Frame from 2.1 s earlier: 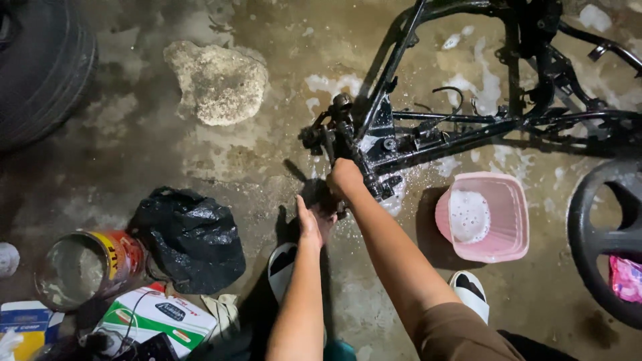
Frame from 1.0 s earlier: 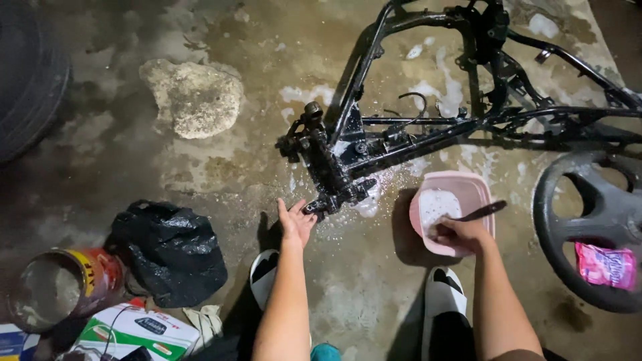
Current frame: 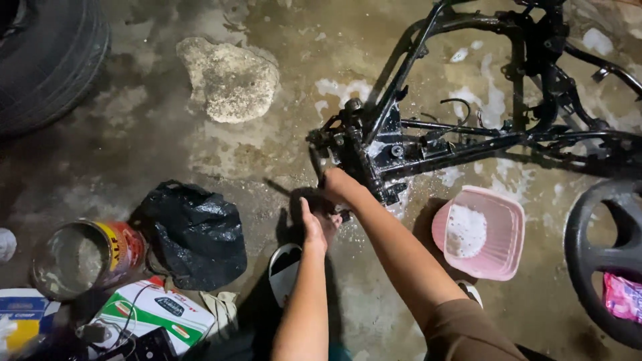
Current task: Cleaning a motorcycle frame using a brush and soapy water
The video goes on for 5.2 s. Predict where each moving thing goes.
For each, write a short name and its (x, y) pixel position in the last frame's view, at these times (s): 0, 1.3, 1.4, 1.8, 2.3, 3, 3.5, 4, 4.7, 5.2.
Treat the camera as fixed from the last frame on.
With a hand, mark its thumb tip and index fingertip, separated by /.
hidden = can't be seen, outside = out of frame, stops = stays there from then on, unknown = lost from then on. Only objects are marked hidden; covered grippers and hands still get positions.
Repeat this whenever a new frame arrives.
dark-handled paintbrush: (321, 178) (331, 161) (337, 160) (332, 161) (330, 162) (331, 163) (329, 165) (311, 174) (303, 191) (367, 233)
left hand: (300, 194)/(327, 198) (295, 191)/(322, 200) (294, 191)/(322, 198) (294, 189)/(321, 198) (295, 198)/(326, 200) (292, 203)/(298, 197) (290, 208)/(299, 200) (287, 208)/(319, 200) (285, 207)/(313, 201) (295, 193)/(322, 192)
right hand: (321, 183)/(328, 184) (316, 177)/(337, 162) (320, 176)/(341, 161) (317, 176)/(331, 163) (316, 181)/(332, 170) (320, 181)/(332, 173) (317, 180)/(329, 179) (309, 200)/(316, 194) (313, 204)/(317, 197) (359, 222)/(361, 210)

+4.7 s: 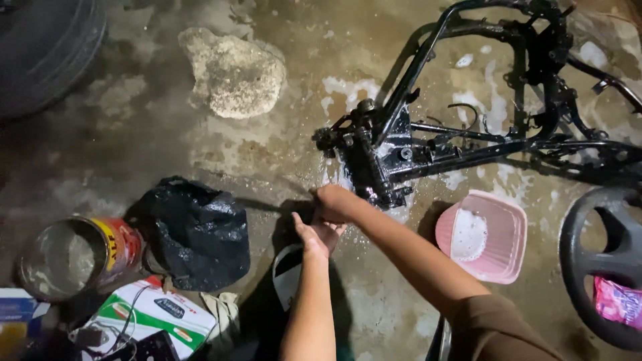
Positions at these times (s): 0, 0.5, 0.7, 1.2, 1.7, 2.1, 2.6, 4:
dark-handled paintbrush: (309, 195) (376, 239) (368, 243) (390, 238) (475, 233) (545, 205) (479, 142) (447, 151)
pink plastic basin: (483, 236) (483, 236) (483, 236) (483, 236) (483, 236) (483, 236) (483, 236) (321, 167)
left hand: (291, 211)/(318, 205) (302, 196)/(327, 195) (306, 195)/(330, 197) (315, 190)/(331, 195) (341, 168)/(332, 173) (370, 82)/(345, 58) (422, 221)/(405, 217) (283, 178)/(277, 170)
right hand: (319, 208)/(323, 201) (368, 228)/(371, 215) (357, 238)/(361, 225) (372, 228)/(374, 215) (450, 243)/(449, 243) (508, 196)/(502, 200) (471, 155)/(460, 146) (431, 158)/(422, 153)

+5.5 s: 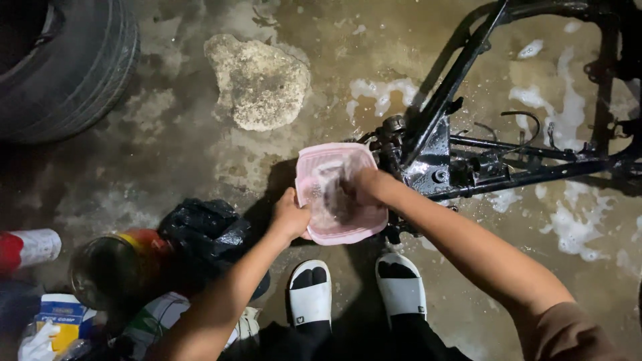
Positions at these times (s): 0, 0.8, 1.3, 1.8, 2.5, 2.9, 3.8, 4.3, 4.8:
dark-handled paintbrush: (346, 191) (339, 184) (331, 192) (335, 193) (346, 180) (343, 192) (340, 190) (344, 197) (410, 165)
left hand: (314, 208)/(309, 202) (316, 207)/(311, 201) (307, 205)/(303, 198) (308, 207)/(304, 200) (307, 206)/(303, 201) (305, 203)/(301, 198) (303, 199)/(300, 194) (303, 194)/(298, 188) (301, 200)/(296, 199)
right hand: (358, 195)/(360, 190) (337, 195)/(337, 190) (329, 194)/(334, 184) (333, 208)/(332, 195) (347, 191)/(348, 186) (344, 202)/(343, 195) (351, 193)/(352, 190) (360, 194)/(361, 194) (407, 180)/(407, 173)

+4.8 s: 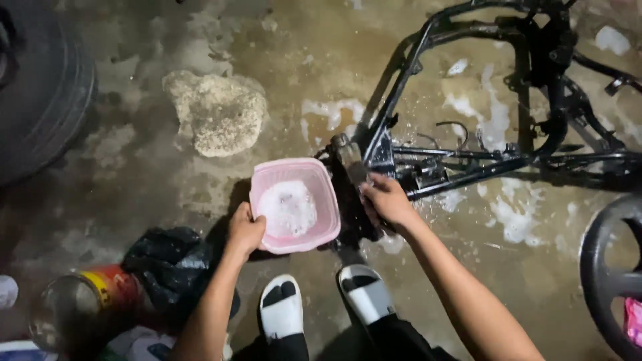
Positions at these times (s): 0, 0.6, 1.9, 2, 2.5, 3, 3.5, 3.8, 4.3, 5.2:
dark-handled paintbrush: (361, 178) (359, 190) (358, 189) (357, 190) (360, 189) (363, 187) (355, 178) (361, 187) (367, 187) (345, 190)
left hand: (264, 220)/(259, 220) (257, 217)/(252, 213) (261, 221)/(252, 209) stops
right hand: (359, 192)/(360, 186) (351, 184)/(346, 185) (352, 179)/(350, 182) (351, 179)/(348, 182) (354, 178)/(351, 177) (356, 177)/(351, 173) (353, 177)/(350, 169) (355, 179)/(352, 174) (359, 179)/(355, 177) (348, 191)/(345, 198)

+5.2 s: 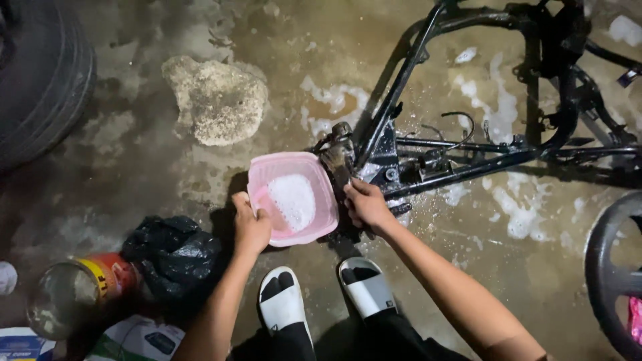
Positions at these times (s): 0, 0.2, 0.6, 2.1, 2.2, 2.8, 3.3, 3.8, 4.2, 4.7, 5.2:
dark-handled paintbrush: (346, 183) (349, 181) (361, 178) (358, 166) (358, 165) (360, 173) (366, 168) (352, 164) (358, 174) (354, 163) (355, 162)
right hand: (350, 183)/(346, 190) (352, 181)/(349, 185) (359, 179)/(356, 182) (361, 166)/(361, 161) (360, 166)/(359, 161) (364, 165)/(367, 177) (368, 165)/(368, 176) (353, 180)/(354, 162) (363, 169)/(355, 173) (357, 178)/(354, 157) (361, 179)/(359, 153)

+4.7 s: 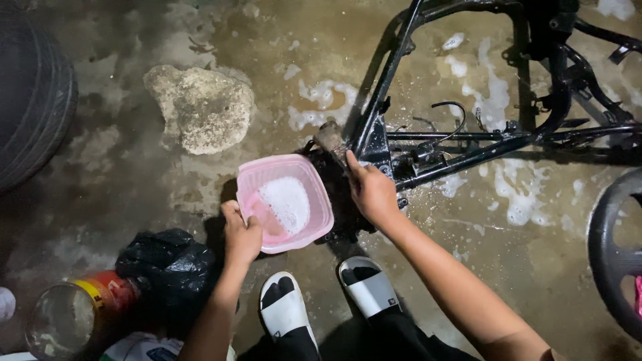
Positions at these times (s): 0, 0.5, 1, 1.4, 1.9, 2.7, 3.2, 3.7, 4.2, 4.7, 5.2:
dark-handled paintbrush: (345, 162) (346, 161) (345, 161) (350, 176) (353, 167) (367, 144) (369, 152) (358, 163) (346, 163) (303, 209) (323, 186)
pink plastic basin: (285, 203) (285, 202) (285, 202) (285, 205) (287, 202) (285, 205) (286, 204) (281, 203) (268, 204) (277, 209) (263, 204)
left hand: (249, 219)/(238, 207) (249, 219)/(239, 206) (250, 219)/(239, 206) (249, 219)/(239, 206) (251, 220)/(240, 207) (250, 221)/(239, 208) (249, 221)/(238, 207) (244, 222)/(233, 209) (230, 225)/(220, 213) (249, 225)/(240, 208) (228, 226)/(216, 215)
right hand: (349, 178)/(345, 156) (353, 178)/(350, 152) (346, 169)/(348, 151) (347, 180)/(345, 189) (354, 169)/(347, 170) (369, 144)/(364, 140) (363, 155)/(365, 158) (353, 172)/(354, 174) (343, 171)/(343, 169) (309, 219)/(309, 219) (322, 188)/(321, 191)

